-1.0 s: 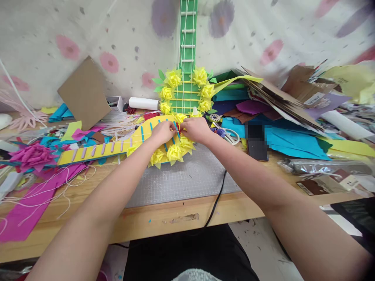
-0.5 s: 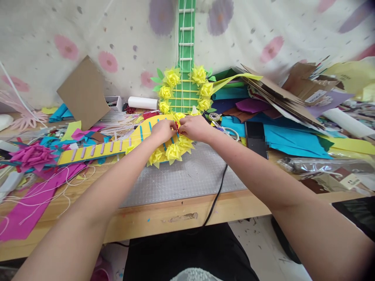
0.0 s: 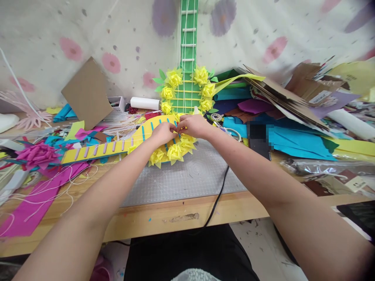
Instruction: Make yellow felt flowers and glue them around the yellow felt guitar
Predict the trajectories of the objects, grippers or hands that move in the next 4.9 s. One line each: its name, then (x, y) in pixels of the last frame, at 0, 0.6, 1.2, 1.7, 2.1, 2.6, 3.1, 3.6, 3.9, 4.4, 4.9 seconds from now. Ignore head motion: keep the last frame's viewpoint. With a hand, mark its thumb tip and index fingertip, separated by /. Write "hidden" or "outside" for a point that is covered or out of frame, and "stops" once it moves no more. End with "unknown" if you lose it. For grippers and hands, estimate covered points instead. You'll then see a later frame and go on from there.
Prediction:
right hand: (180, 131)/(178, 133) (178, 128)/(176, 129) (178, 130)/(178, 132) (179, 127)/(179, 128) (183, 128)/(182, 129) (184, 131)/(184, 133) (184, 132)/(185, 133) (189, 131)/(185, 133) (189, 135)/(185, 137) (189, 135)/(186, 138) (191, 136)/(189, 139)

